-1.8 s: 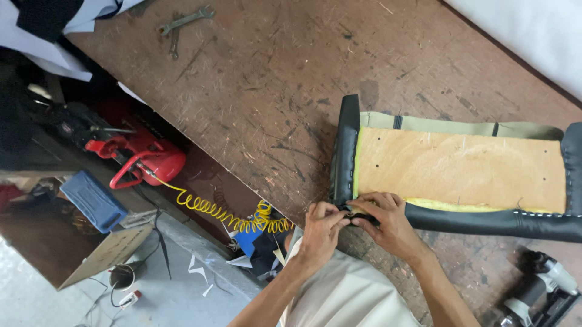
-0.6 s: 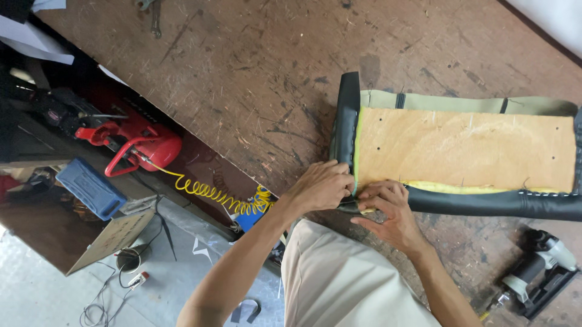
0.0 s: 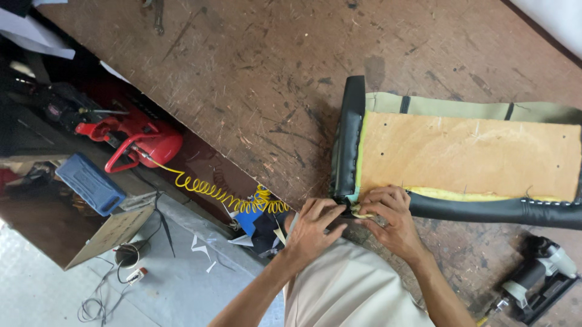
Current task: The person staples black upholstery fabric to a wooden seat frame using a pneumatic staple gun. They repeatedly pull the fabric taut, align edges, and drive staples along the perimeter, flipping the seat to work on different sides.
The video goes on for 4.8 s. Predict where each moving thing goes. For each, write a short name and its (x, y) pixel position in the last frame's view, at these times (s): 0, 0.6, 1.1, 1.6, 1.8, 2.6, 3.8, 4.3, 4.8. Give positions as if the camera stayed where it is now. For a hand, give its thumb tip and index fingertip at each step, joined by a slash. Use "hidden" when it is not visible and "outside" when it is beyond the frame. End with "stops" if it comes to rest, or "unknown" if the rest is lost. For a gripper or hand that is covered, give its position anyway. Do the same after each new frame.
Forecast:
black upholstered wooden seat panel: (468, 158) (451, 159) (446, 157) (455, 153) (458, 154) (465, 157) (450, 153) (451, 150) (463, 150)
left hand: (341, 225)/(342, 208) (349, 221)/(347, 205) (348, 218)/(347, 201) (350, 203)/(336, 190) (348, 203)/(337, 197) (344, 188)/(331, 174) (352, 176)/(345, 171) (391, 179)/(377, 163) (364, 182)/(356, 174)
right hand: (358, 223)/(362, 211) (360, 215)/(365, 207) (355, 215)/(352, 201) (348, 189)/(356, 179) (345, 193)/(350, 184) (336, 184)/(336, 179) (352, 182)/(347, 150) (378, 181)/(370, 147) (367, 172)/(375, 156)

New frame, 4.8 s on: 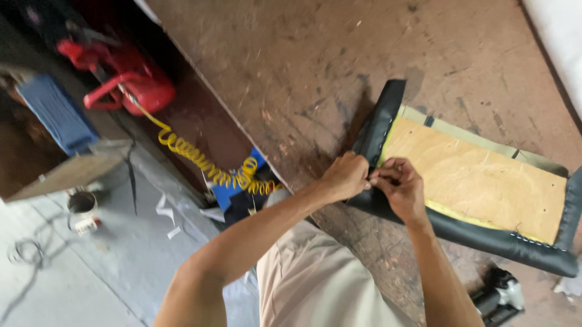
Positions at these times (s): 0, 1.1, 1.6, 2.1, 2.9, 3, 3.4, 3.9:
black upholstered wooden seat panel: (471, 180) (472, 190) (474, 198) (465, 213) (467, 219) (468, 218) (475, 209) (483, 200)
pneumatic staple gun: (498, 298) (481, 298) outside (359, 276) (356, 271) (358, 272) (368, 296) (389, 295)
left hand: (369, 186)/(362, 176) (354, 211)/(342, 187) (353, 219)/(352, 203) (350, 226)/(346, 211) (348, 230)/(345, 216) (349, 229)/(346, 214) (356, 224)/(350, 200) (395, 243)/(399, 226)
right hand: (375, 177)/(386, 164) (464, 277)/(505, 302) outside (351, 288)/(361, 270) (353, 286)/(363, 265) (354, 287)/(365, 263) (362, 305)/(373, 288) (376, 303)/(385, 298)

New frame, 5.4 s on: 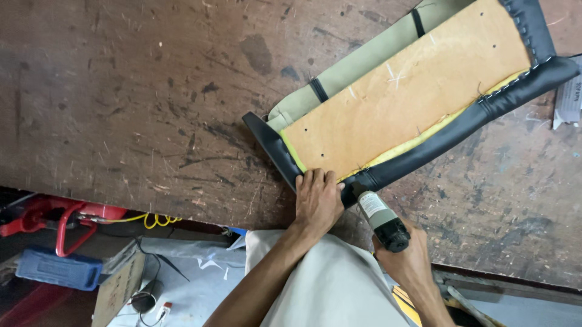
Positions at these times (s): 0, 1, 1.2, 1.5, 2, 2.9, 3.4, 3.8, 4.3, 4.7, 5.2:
black upholstered wooden seat panel: (406, 93) (406, 95) (408, 96) (411, 100) (410, 96) (412, 103) (416, 104) (410, 101) (417, 107) (409, 95) (403, 99)
pneumatic staple gun: (381, 219) (373, 214) (366, 221) (365, 218) (364, 227) (354, 234) (351, 226) (351, 237) (339, 228) (389, 243) (498, 218)
left hand: (343, 185)/(334, 181) (330, 191)/(325, 185) (331, 192)/(324, 184) (331, 192)/(326, 186) (324, 199)/(319, 188) (317, 198)/(322, 193) (314, 193)/(310, 180) (314, 192)/(313, 180) (309, 191)/(310, 179) (310, 182)/(309, 172) (334, 199)/(326, 178)
right hand: (378, 236)/(383, 227) (371, 233)/(379, 230) (365, 240)/(371, 236) (364, 235)/(367, 231) (361, 242)/(366, 233) (350, 252)/(356, 241) (350, 241)/(355, 235) (350, 253)/(354, 242) (344, 249)/(344, 220) (380, 261)/(392, 243) (476, 205)/(496, 219)

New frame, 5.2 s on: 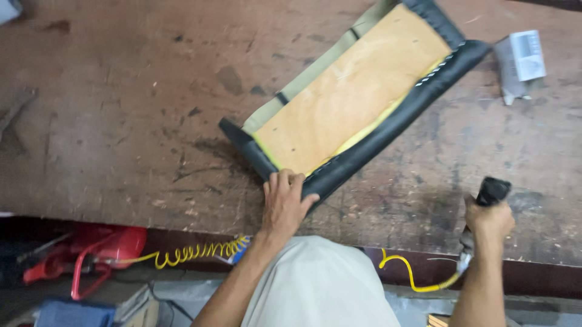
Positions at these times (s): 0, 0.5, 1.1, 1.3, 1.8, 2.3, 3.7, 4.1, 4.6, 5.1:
black upholstered wooden seat panel: (355, 102) (345, 97) (327, 134) (329, 134) (330, 134) (331, 137) (328, 143) (329, 147) stops
pneumatic staple gun: (488, 204) (467, 175) (470, 174) (470, 185) (470, 185) (470, 185) (478, 220) (431, 193) (430, 191) (422, 195)
left hand: (315, 199)/(304, 180) (367, 168)/(353, 138) (340, 184)/(325, 177) (342, 183)/(332, 177) (333, 165)/(329, 168) (355, 164)/(352, 160) (369, 168)/(359, 171) (378, 167)/(368, 170) (382, 170)/(372, 174) (381, 169)/(373, 173)
right hand: (465, 196)/(490, 207) (440, 168)/(489, 165) (441, 184)/(466, 171) (388, 172)/(388, 158) (348, 162)/(351, 155) (384, 159)/(382, 150) (460, 231)/(463, 225) (431, 219)/(433, 212) (430, 214)/(422, 197) (421, 218)/(413, 201)

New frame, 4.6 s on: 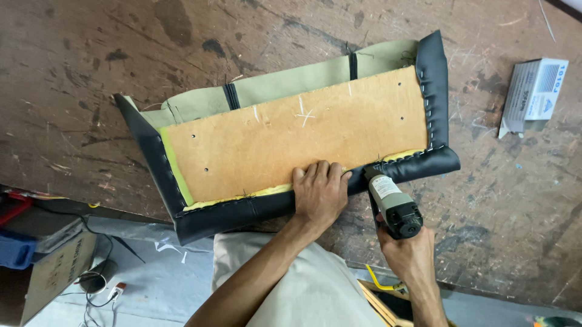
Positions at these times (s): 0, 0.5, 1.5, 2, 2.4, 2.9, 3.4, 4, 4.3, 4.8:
black upholstered wooden seat panel: (300, 139) (301, 137) (307, 137) (308, 134) (309, 135) (311, 130) (311, 126) (315, 126) stops
pneumatic staple gun: (392, 204) (383, 208) (367, 212) (363, 217) (353, 213) (342, 215) (339, 218) (328, 216) (318, 226) (316, 225)
left hand: (350, 174)/(337, 176) (349, 173)/(339, 175) (335, 181)/(324, 179) (319, 180)/(311, 178) (321, 185)/(311, 179) (313, 180)/(303, 177) (299, 178)/(290, 175) (296, 184)/(290, 175) (289, 179)/(284, 176) (274, 185)/(278, 182)
right hand: (384, 230)/(382, 211) (373, 234)/(372, 215) (357, 235)/(355, 222) (354, 243)/(351, 216) (345, 235)/(342, 221) (335, 236)/(334, 219) (332, 239)/(329, 220) (322, 235)/(321, 223) (314, 240)/(313, 222) (310, 246)/(309, 230)

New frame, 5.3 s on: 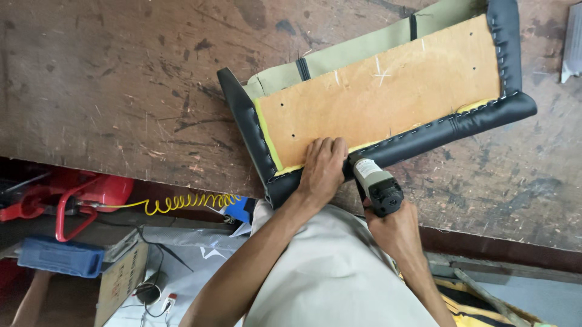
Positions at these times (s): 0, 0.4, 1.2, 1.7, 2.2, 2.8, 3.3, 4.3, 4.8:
black upholstered wooden seat panel: (379, 95) (379, 96) (383, 93) (353, 92) (349, 92) (322, 37) (361, 46) outside outside
pneumatic staple gun: (376, 185) (376, 195) (506, 190) (516, 151) (522, 151) stops
left hand: (337, 160)/(343, 152) (339, 153)/(340, 146) (309, 139)/(305, 130) (228, 93)/(225, 94) (219, 80)/(219, 78) outside outside (303, 148)/(294, 128) (277, 139)/(246, 124)
right hand: (370, 209)/(368, 199) (370, 222)/(366, 204) (487, 184)/(503, 187) (470, 138)/(532, 132) (499, 63)/(494, 58) (365, 168)/(365, 157) (288, 164)/(271, 167) (344, 153)/(340, 148) (285, 122)/(269, 115)

